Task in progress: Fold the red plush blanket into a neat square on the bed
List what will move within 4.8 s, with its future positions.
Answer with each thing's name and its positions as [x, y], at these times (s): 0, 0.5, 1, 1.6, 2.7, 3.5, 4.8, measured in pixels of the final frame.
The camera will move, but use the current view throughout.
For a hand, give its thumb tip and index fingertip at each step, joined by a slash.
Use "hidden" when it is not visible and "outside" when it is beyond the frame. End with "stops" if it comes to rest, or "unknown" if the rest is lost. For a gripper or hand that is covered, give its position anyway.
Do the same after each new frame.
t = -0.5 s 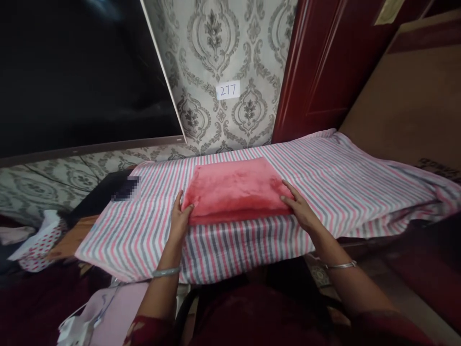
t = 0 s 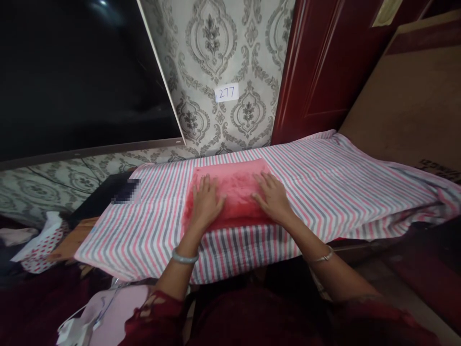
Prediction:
right hand: [253, 193]/[255, 176] [241, 203]/[242, 190] [241, 188]/[241, 179] [238, 177]/[242, 169] unknown

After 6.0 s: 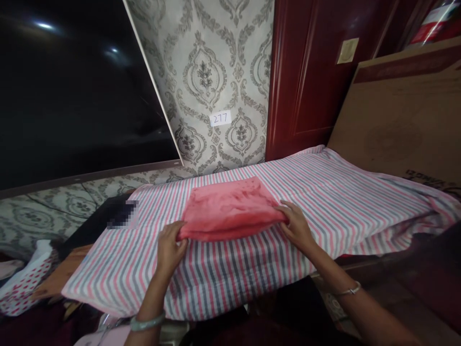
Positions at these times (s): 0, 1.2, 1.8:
red plush blanket: [230, 210] [231, 221] [232, 210]
left hand: [183, 236]/[186, 224] [196, 199]/[191, 200] [195, 194]/[186, 185]
right hand: [281, 220]/[274, 207] [261, 191]/[264, 189] [258, 182]/[259, 170]

